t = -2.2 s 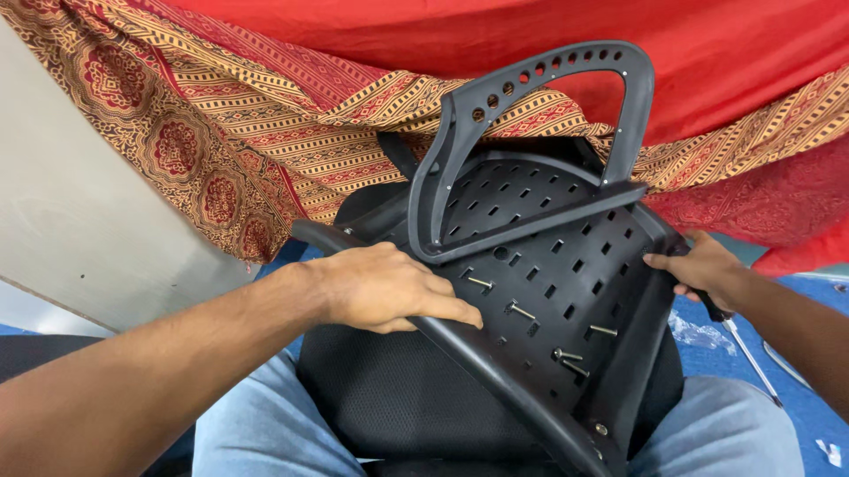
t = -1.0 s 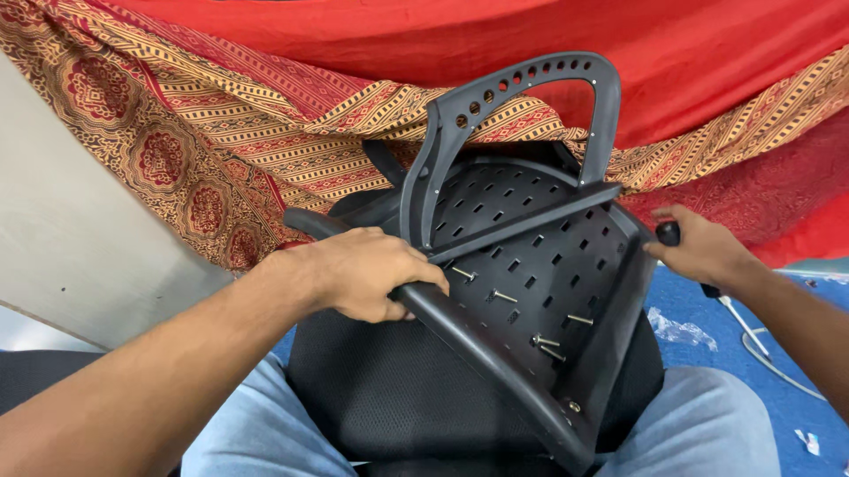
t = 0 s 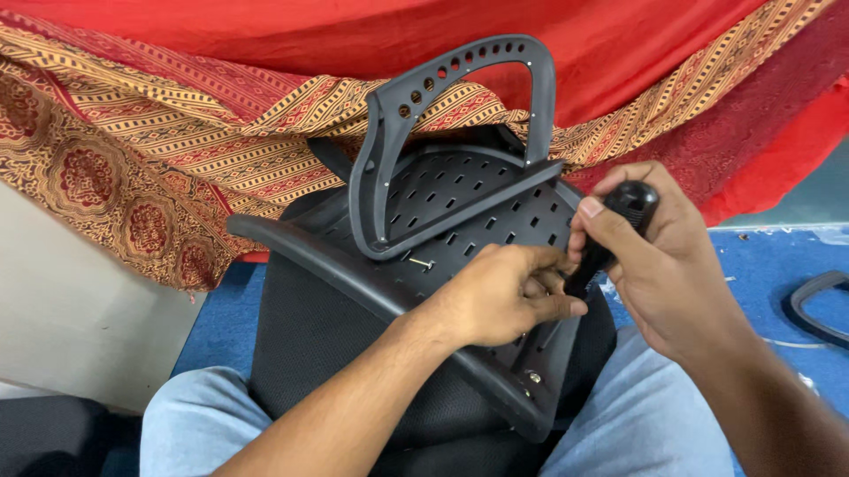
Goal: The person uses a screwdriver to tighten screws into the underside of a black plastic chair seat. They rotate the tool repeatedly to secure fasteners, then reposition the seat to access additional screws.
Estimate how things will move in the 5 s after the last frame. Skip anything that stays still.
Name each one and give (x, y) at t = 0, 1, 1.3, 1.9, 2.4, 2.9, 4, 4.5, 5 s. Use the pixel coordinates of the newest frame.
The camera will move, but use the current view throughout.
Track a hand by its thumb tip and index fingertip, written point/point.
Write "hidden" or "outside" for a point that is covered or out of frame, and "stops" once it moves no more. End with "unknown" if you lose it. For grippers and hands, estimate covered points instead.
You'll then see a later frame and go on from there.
black-handled screwdriver: (581, 280) (551, 272) (548, 277) stops
left hand: (579, 314)/(568, 281) (546, 297)/(521, 297) (545, 298)/(525, 297) (548, 298)/(538, 288) (546, 303)/(524, 297) (555, 311)/(512, 296) (556, 296)/(517, 295) (572, 302)/(531, 282) (391, 251)/(261, 246)
right hand: (592, 206)/(600, 193) (571, 231)/(559, 200) (560, 244)/(557, 192) (565, 237)/(567, 192) (568, 240)/(580, 187) (559, 237)/(566, 200) (572, 230)/(566, 192) (562, 237)/(568, 193) (568, 226)/(571, 183)

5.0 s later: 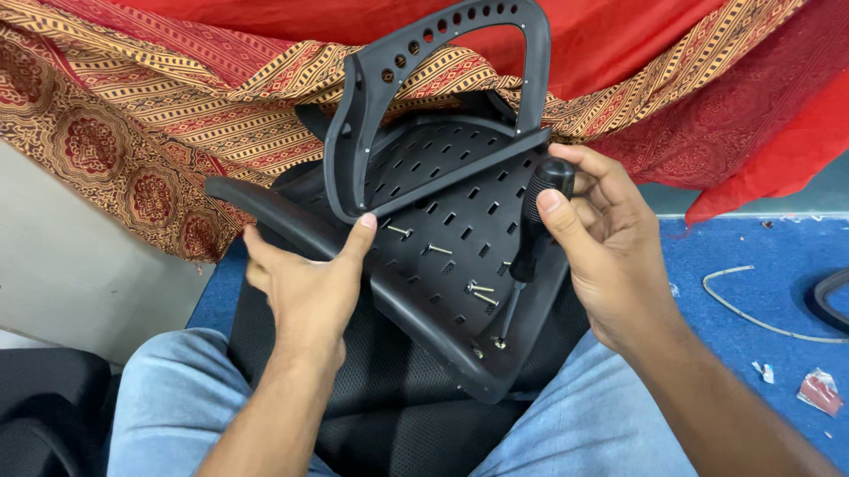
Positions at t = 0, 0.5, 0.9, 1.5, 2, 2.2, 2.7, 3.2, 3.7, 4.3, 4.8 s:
black-handled screwdriver: (527, 258) (518, 259) (494, 277) (455, 294) (444, 303) (465, 279) (647, 210) (656, 208) (674, 249) (658, 259) (670, 248)
black plastic chair seat: (427, 228) (424, 230) (428, 236) (436, 247) (446, 250) (449, 251) (445, 250) (453, 251) (455, 258) (440, 251) (444, 251)
black plastic armrest with holes: (427, 36) (427, 36) (427, 36) (427, 36) (427, 36) (427, 36) (427, 36) (435, 57) (474, 81) (483, 124) (478, 128)
left hand: (367, 225)/(234, 217) (374, 251)/(268, 220) (353, 262)/(287, 208) (317, 249)/(290, 186) (316, 254)/(289, 186) (319, 263)/(291, 191) (335, 262)/(290, 234) (323, 304)/(290, 245) (312, 303)/(287, 234) (294, 260)/(285, 200) (300, 258)/(274, 199)
right hand: (544, 199)/(551, 153) (535, 201)/(542, 152) (513, 214)/(516, 170) (490, 238)/(496, 193) (480, 249)/(483, 209) (506, 218)/(505, 201) (626, 112)/(619, 143) (571, 172)/(592, 190) (602, 198)/(608, 208) (603, 205)/(608, 223) (601, 196)/(609, 215)

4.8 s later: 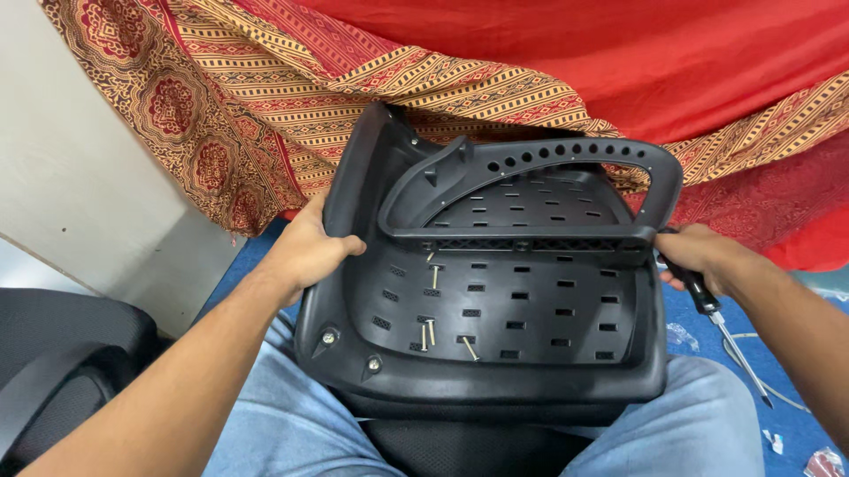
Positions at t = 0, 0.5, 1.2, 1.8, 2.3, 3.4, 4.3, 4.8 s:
black-handled screwdriver: (706, 301) (710, 305) (515, 249) (429, 292) (434, 298) (450, 296) (439, 292) (443, 297)
left hand: (361, 247)/(343, 188) (367, 229)/(334, 172) (356, 244)/(337, 186) (407, 317)/(420, 294) (421, 321)/(432, 287) (445, 312)/(449, 289) (453, 280)/(475, 245) (461, 293)/(472, 255)
right hand: (645, 238)/(649, 258) (644, 226)/(655, 236) (525, 159)/(535, 157) (440, 222)/(453, 216) (443, 231)/(458, 225) (490, 232)/(492, 225) (490, 213)/(478, 208) (500, 219)/(495, 208)

